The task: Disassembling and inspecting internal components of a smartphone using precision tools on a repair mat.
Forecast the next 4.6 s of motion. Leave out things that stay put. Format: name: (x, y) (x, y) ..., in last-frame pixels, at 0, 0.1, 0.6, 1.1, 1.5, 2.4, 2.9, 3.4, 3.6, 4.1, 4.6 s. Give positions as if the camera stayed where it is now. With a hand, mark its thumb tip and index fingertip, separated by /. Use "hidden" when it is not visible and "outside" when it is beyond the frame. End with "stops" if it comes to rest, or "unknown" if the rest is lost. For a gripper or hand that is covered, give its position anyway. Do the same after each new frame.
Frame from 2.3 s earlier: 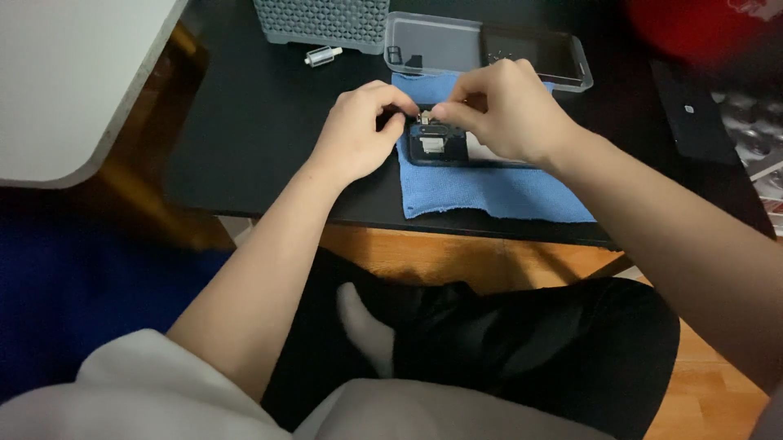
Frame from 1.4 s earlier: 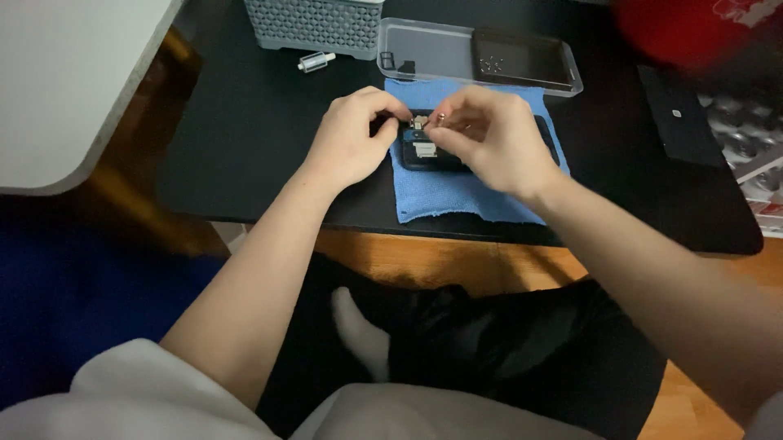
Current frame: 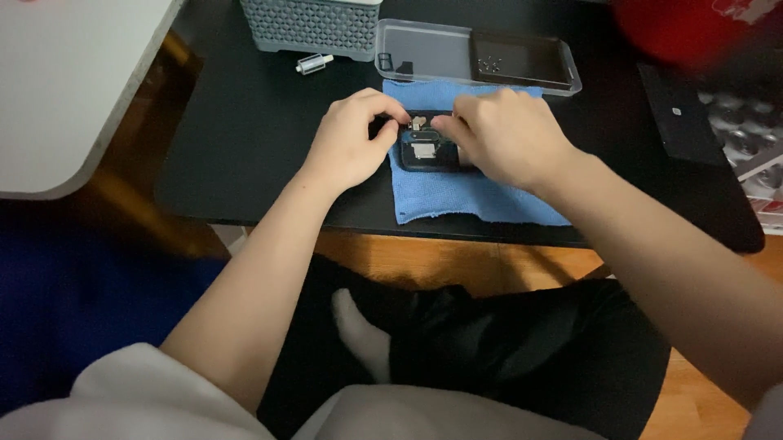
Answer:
thin metal screwdriver: hidden hidden (442, 129) (467, 133) (484, 128) (500, 113) (488, 117) (445, 130) stops
left hand: (392, 122)/(407, 118) (393, 121)/(408, 118) (393, 123)/(409, 121) (429, 156)/(431, 155) (436, 142)/(429, 145) (476, 54)/(480, 69) (412, 87)/(423, 88) (405, 137)/(409, 119) (406, 139)/(409, 121) (403, 136)/(405, 119) (400, 115)/(409, 113)
right hand: (445, 117)/(468, 134) (443, 121)/(462, 133) (448, 133)/(436, 131) (469, 135)/(465, 137) (489, 133)/(481, 133) (491, 107)/(488, 120) (477, 103)/(494, 125) (429, 125)/(451, 143) (426, 124)/(449, 145) (422, 123)/(438, 142) (426, 124)/(448, 146)

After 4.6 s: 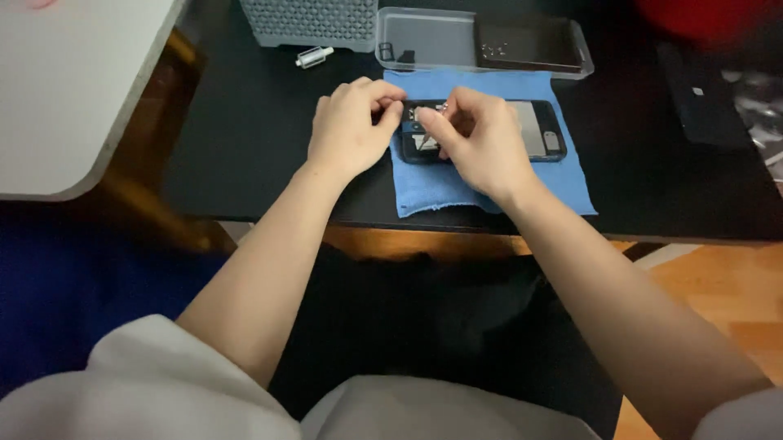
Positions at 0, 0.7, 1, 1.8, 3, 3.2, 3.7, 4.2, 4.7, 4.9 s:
thin metal screwdriver: (436, 120) (433, 124) (423, 125) hidden hidden hidden (419, 121) (430, 121) (436, 118) (443, 111)
left hand: (396, 105)/(406, 103) (391, 108)/(403, 100) (403, 112)/(405, 101) (415, 122)/(406, 102) (416, 122)/(404, 103) (413, 125)/(404, 102) (415, 120)/(404, 104) (416, 121)/(405, 101) (405, 112)/(409, 99) (413, 108)/(416, 114)
right hand: (420, 113)/(443, 135) (420, 119)/(447, 137) (410, 128)/(427, 136) (421, 117)/(444, 130) (416, 134)/(423, 130) (404, 131)/(413, 135) (422, 134)/(432, 130) (424, 138)/(421, 135) (432, 109)/(421, 134) (444, 100)/(426, 123)

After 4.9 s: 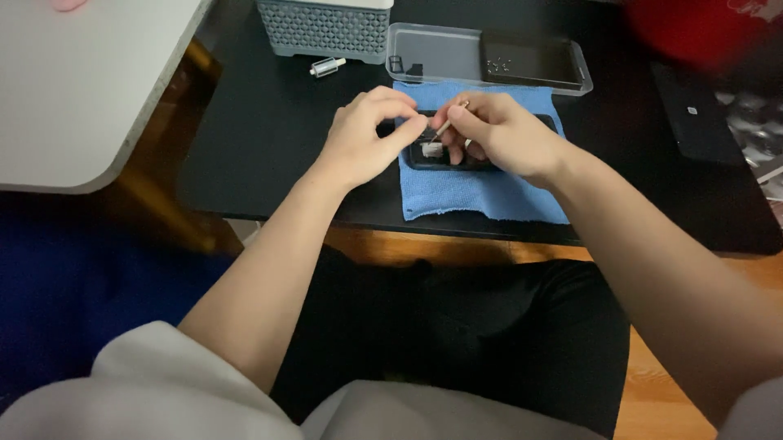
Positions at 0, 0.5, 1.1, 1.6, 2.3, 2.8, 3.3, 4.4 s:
thin metal screwdriver: (450, 120) (457, 125) (464, 132) (469, 128) (482, 131) (536, 112) (608, 141) (623, 127)
left hand: (422, 117)/(424, 123) (416, 124)/(417, 139) (413, 124)/(422, 132) (425, 152)/(423, 163) (420, 147)/(428, 142) (438, 98)/(428, 110) (475, 56)/(477, 72) (429, 45)/(420, 50)
right hand: (452, 110)/(434, 132) (430, 119)/(438, 147) (456, 140)/(457, 137) (470, 130)/(467, 132) (478, 135)/(473, 131) (522, 112)/(518, 116) (603, 144)/(602, 141) (234, 345)/(171, 241)

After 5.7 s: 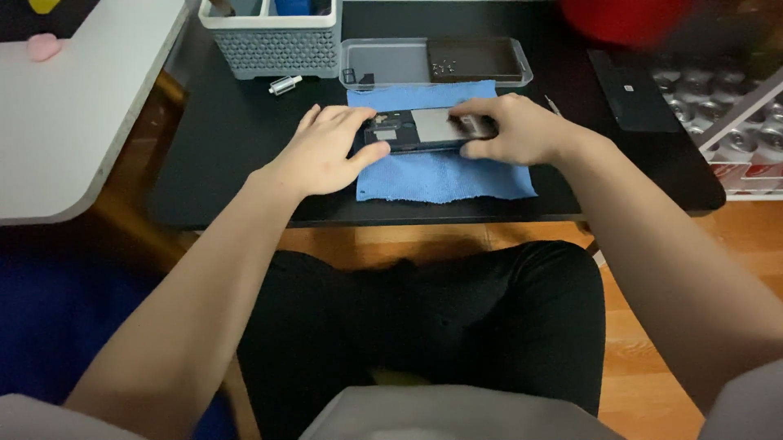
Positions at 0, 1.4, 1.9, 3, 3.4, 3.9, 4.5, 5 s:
opened black smartphone: (431, 128) (445, 95) (438, 87) (417, 81) (409, 127) (390, 149) (420, 149) (419, 159)
small silver metal plate: (385, 134) (385, 134) (385, 134) (385, 134) (396, 123) (406, 113) (396, 64) (389, 66)
left hand: (385, 142)/(373, 115) (383, 159)/(352, 104) (389, 71)/(397, 56) (322, 42)/(358, 60) (354, 102)/(354, 81) (325, 121)/(328, 103) (356, 118)/(358, 105) (349, 101)/(354, 75)
right hand: (462, 150)/(456, 112) (483, 93)/(483, 88) (480, 78)/(467, 104) (457, 95)/(461, 76) (437, 169)/(432, 136) (412, 115)/(418, 112) (401, 67)/(397, 60) (390, 63)/(394, 67)

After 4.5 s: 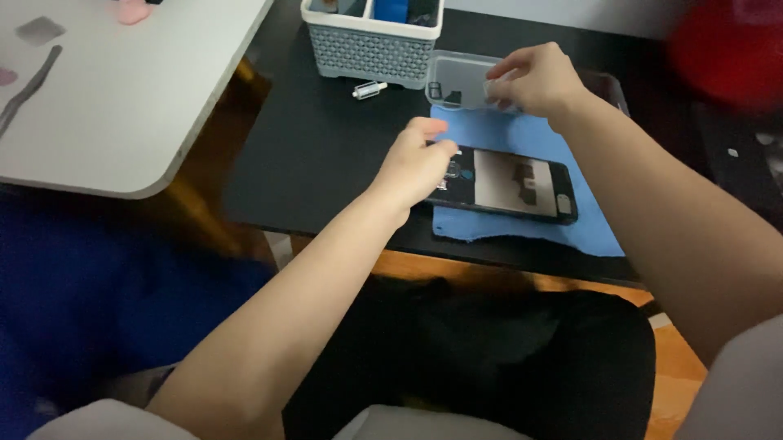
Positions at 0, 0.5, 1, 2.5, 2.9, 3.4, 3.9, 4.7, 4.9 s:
small silver metal plate: (492, 89) (479, 90) (469, 103) (462, 102) (462, 99) (466, 98) (469, 98) hidden hidden
left hand: (448, 144)/(445, 127) (432, 118)/(442, 92) (439, 107)/(444, 82) (430, 116)/(442, 74) (434, 118)/(446, 81) (430, 115)/(441, 80) (431, 117)/(440, 86) stops
right hand: (492, 91)/(488, 82) (479, 83)/(481, 88) (473, 95)/(476, 97) (458, 98)/(474, 94) (458, 93)/(479, 92) (463, 98)/(474, 95) (471, 99)/(474, 94) (457, 96)/(461, 90) (456, 97)/(459, 92)

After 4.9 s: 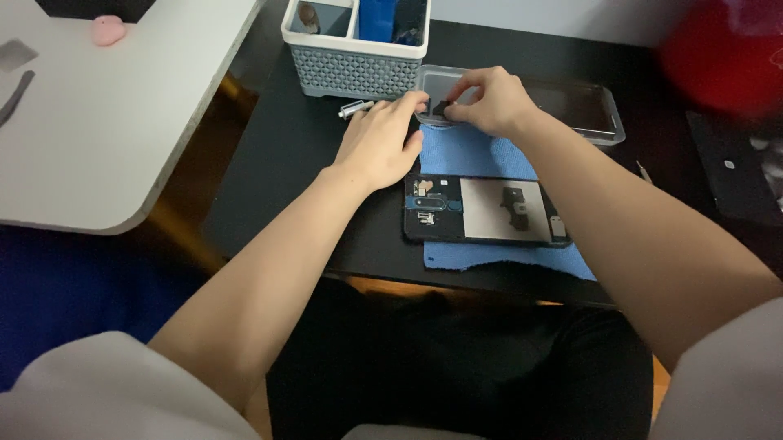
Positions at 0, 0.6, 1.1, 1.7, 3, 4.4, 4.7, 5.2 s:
small black phone component: (440, 108) (440, 108) hidden hidden (444, 79) stops
left hand: (418, 134)/(427, 100) (427, 128)/(428, 102) (437, 127)/(439, 82) (432, 122)/(431, 81) (421, 109)/(427, 127) stops
right hand: (445, 109)/(449, 103) (463, 111)/(458, 106) (467, 123)/(442, 110) (459, 125)/(443, 107) (457, 91)/(439, 78) (465, 95)/(446, 82) (462, 99)/(447, 76) (458, 100)/(440, 78)

